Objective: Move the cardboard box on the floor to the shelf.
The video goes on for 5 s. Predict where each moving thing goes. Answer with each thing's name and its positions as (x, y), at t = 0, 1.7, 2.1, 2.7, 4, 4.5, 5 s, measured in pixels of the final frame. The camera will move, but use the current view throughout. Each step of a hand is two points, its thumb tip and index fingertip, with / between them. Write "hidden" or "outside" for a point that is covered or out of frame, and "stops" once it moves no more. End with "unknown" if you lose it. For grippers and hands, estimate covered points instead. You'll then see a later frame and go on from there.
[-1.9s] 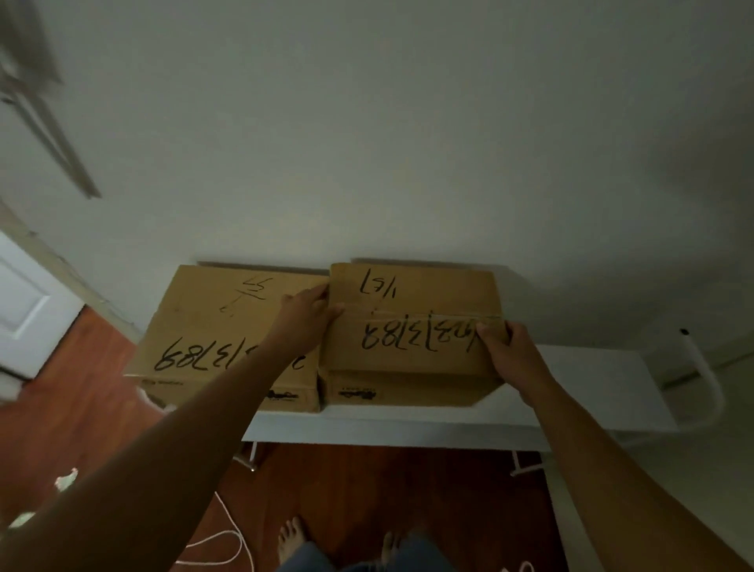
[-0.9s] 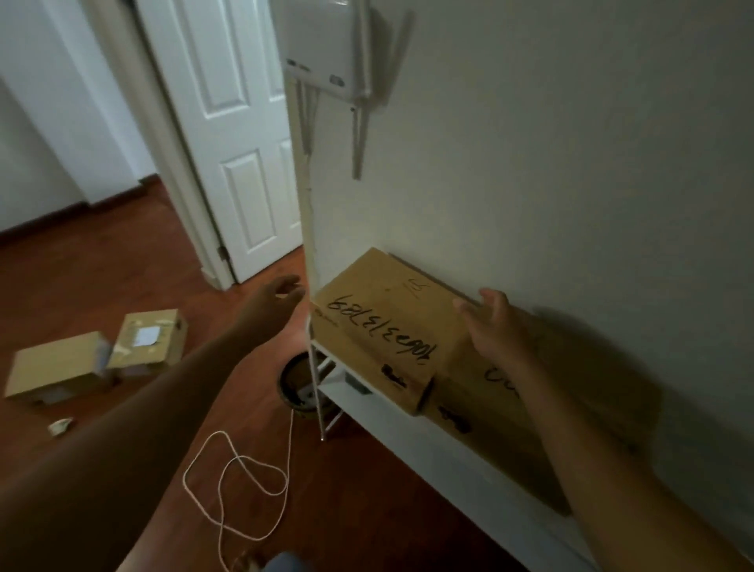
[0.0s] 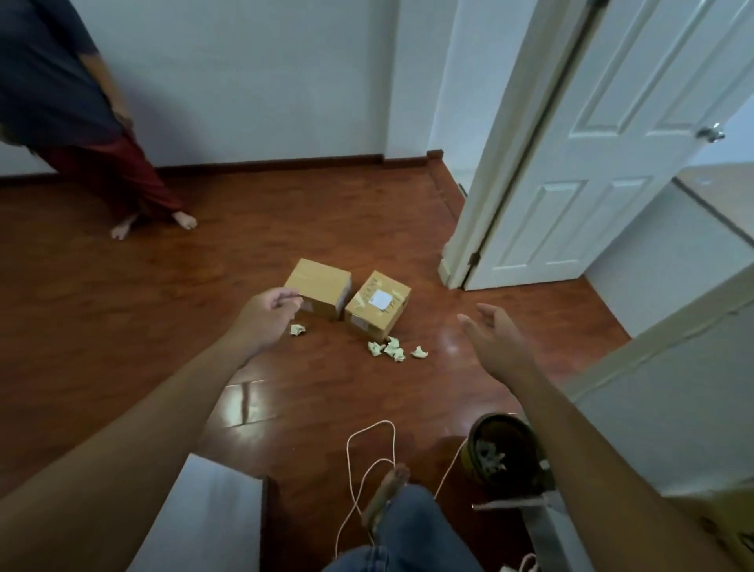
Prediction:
plain cardboard box: (318, 287) (318, 287) (317, 286) (312, 277) (367, 236) (430, 320) (478, 485)
left hand: (298, 301)/(304, 294) (271, 246)/(272, 247) (286, 271)/(286, 272) (284, 261)/(282, 265) (338, 186)/(339, 188) (425, 249)/(428, 257) (518, 397)/(518, 408)
right hand: (460, 314)/(477, 304) (335, 256)/(343, 262) (332, 280)/(341, 292) (330, 269)/(331, 273) (396, 226)/(404, 260) (459, 353)/(460, 393) outside

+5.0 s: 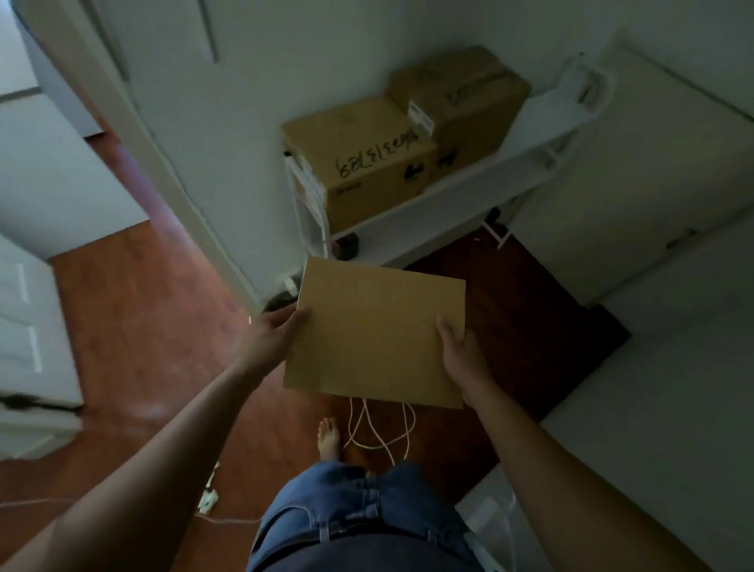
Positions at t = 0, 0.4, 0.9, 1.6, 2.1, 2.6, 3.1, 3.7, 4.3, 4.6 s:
plain cardboard box: (377, 333) (439, 295) (514, 249) (594, 167) (587, 126) (563, 112) (527, 107) (520, 106) (518, 123) (518, 123)
left hand: (307, 306)/(308, 306) (389, 238)/(390, 245) (482, 188)/(480, 192) (571, 115)/(556, 122) (569, 99)/(546, 105) (564, 96)/(528, 89) (544, 97)/(528, 78) (554, 85)/(526, 75) (530, 58)/(509, 58) (486, 137)/(460, 145)
right hand: (442, 312)/(447, 330) (507, 291)/(507, 315) (588, 243)/(573, 275) (666, 147)/(653, 177) (646, 90)/(640, 117) (610, 70)/(602, 93) (578, 60)/(567, 79) (573, 57)/(561, 75) (540, 18)/(526, 20) (501, 35)/(478, 33)

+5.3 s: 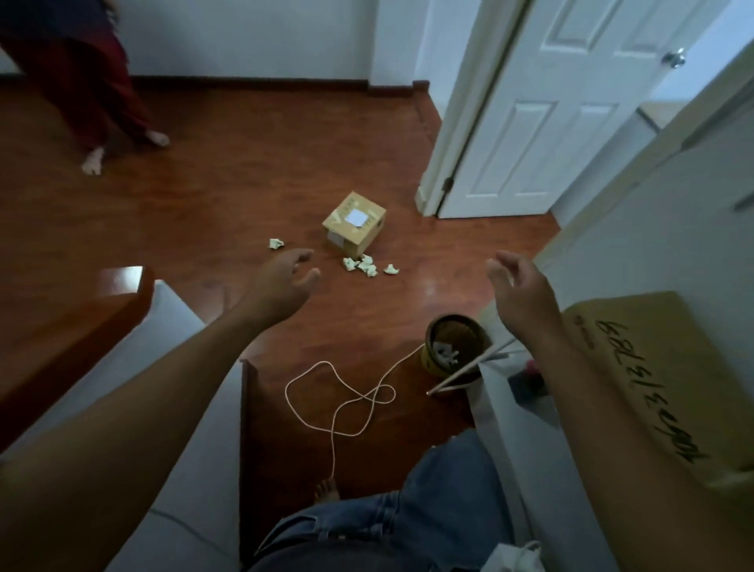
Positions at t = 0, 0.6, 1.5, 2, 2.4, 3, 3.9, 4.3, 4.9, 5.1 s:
cardboard box with white label: (355, 223) (355, 223) (355, 223) (355, 223) (353, 222) (352, 231) (332, 161) (328, 129) (367, 135) (385, 152)
left hand: (318, 271)/(310, 252) (291, 155)/(284, 153) (290, 118)/(289, 122) (294, 158)/(293, 164) (315, 203)/(312, 209) (335, 205)/(334, 216) (302, 113)/(303, 121) (287, 75)/(294, 75) (336, 68)/(337, 70) (361, 78)/(363, 81)
right hand: (491, 259)/(496, 251) (411, 150)/(416, 154) (375, 109)/(383, 116) (371, 151)/(376, 158) (365, 189)/(372, 192) (367, 203)/(375, 206) (359, 119)/(365, 135) (359, 87)/(362, 102) (398, 112)/(401, 122) (413, 133)/(418, 150)

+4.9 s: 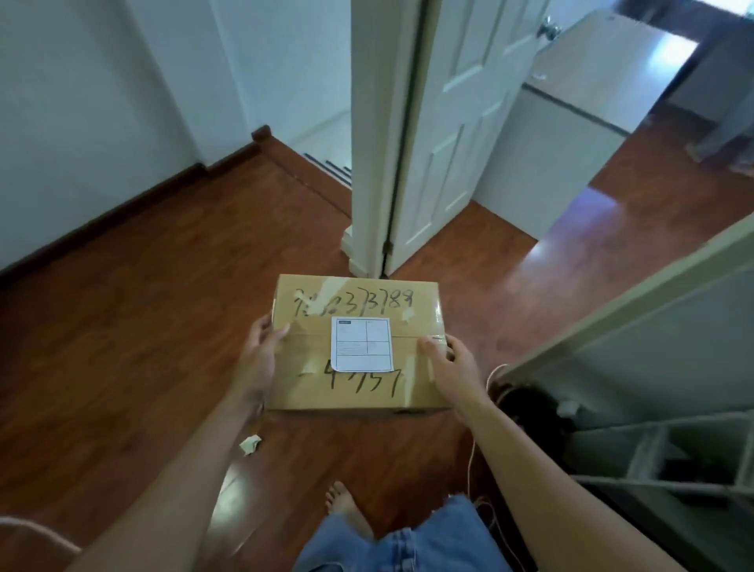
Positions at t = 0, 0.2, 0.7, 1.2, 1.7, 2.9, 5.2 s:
cardboard box with white label: (357, 343) (410, 361) (578, 481) outside outside outside outside
left hand: (288, 326)/(282, 316) (347, 327)/(338, 315) (523, 410)/(524, 382) outside outside outside outside
right hand: (425, 337)/(427, 337) (480, 366)/(484, 368) (652, 520)/(662, 538) outside outside outside outside

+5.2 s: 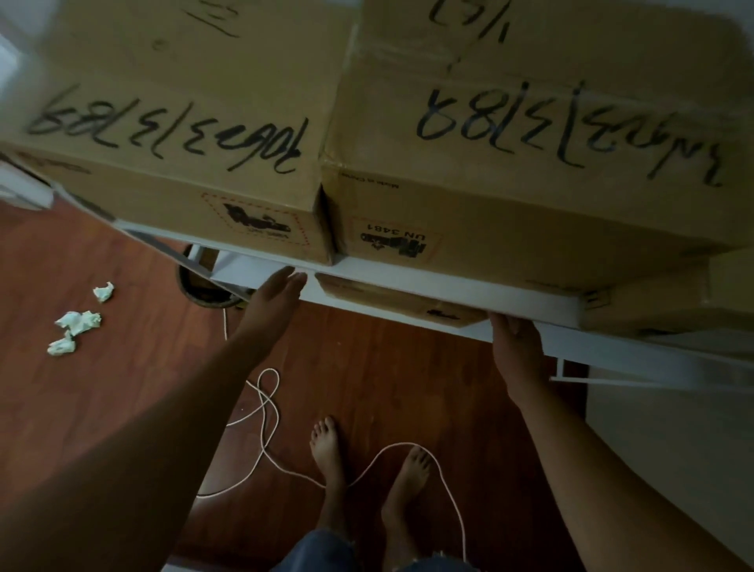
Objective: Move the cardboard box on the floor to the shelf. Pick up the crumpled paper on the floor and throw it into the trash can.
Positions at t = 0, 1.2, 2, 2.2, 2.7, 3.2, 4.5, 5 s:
cardboard box with white label: (401, 302) (146, 372) hidden hidden hidden hidden hidden hidden
crumpled paper: hidden outside outside outside outside outside (52, 264) (147, 255)
crumpled paper: (61, 346) (61, 346) (61, 346) (61, 346) (61, 346) (61, 353) (111, 253) (186, 261)
left hand: (305, 274)/(304, 266) outside outside outside outside outside (60, 266)/(62, 258) (153, 254)/(159, 250)
right hand: (493, 306)/(488, 309) outside outside outside (13, 361)/(15, 351) (67, 355)/(56, 352) (116, 262)/(121, 249) (187, 267)/(200, 258)

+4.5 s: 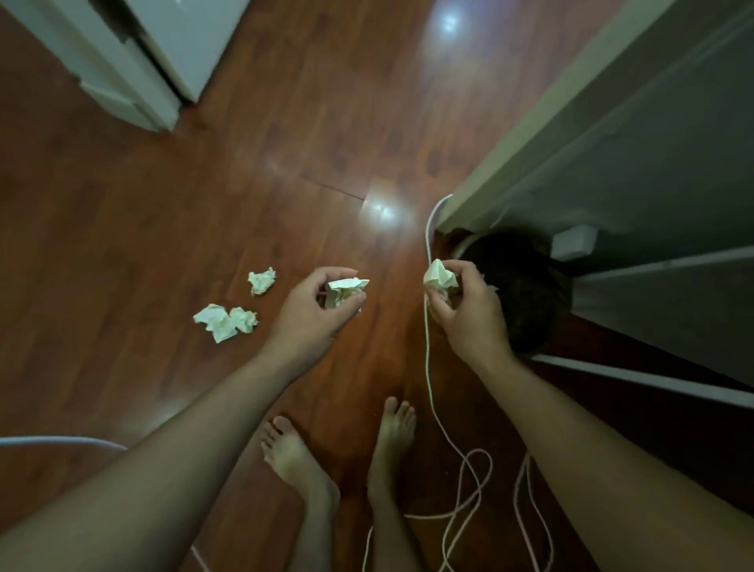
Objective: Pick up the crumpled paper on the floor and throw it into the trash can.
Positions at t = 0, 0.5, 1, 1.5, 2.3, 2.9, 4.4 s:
crumpled paper: (346, 289) (501, 289) (498, 289) hidden hidden hidden hidden
crumpled paper: (439, 277) (542, 302) (507, 310) hidden hidden hidden hidden
crumpled paper with flat flap: (216, 321) (216, 321) (216, 321) (216, 321) (216, 321) (224, 331) (450, 300)
small crumpled paper: (262, 281) (262, 281) (262, 281) (262, 281) (262, 281) (266, 293) (511, 296)
left hand: (363, 295)/(358, 276) (519, 291)/(511, 279) (499, 284)/(477, 263) (320, 290)/(314, 275) (178, 326)/(167, 309) (218, 336)/(217, 326) (443, 299)/(439, 281)
right hand: (432, 290)/(440, 266) (528, 309)/(541, 292) (525, 305)/(543, 280) (421, 272)/(436, 243) (261, 297)/(261, 269) (269, 298)/(261, 286) (504, 304)/(519, 289)

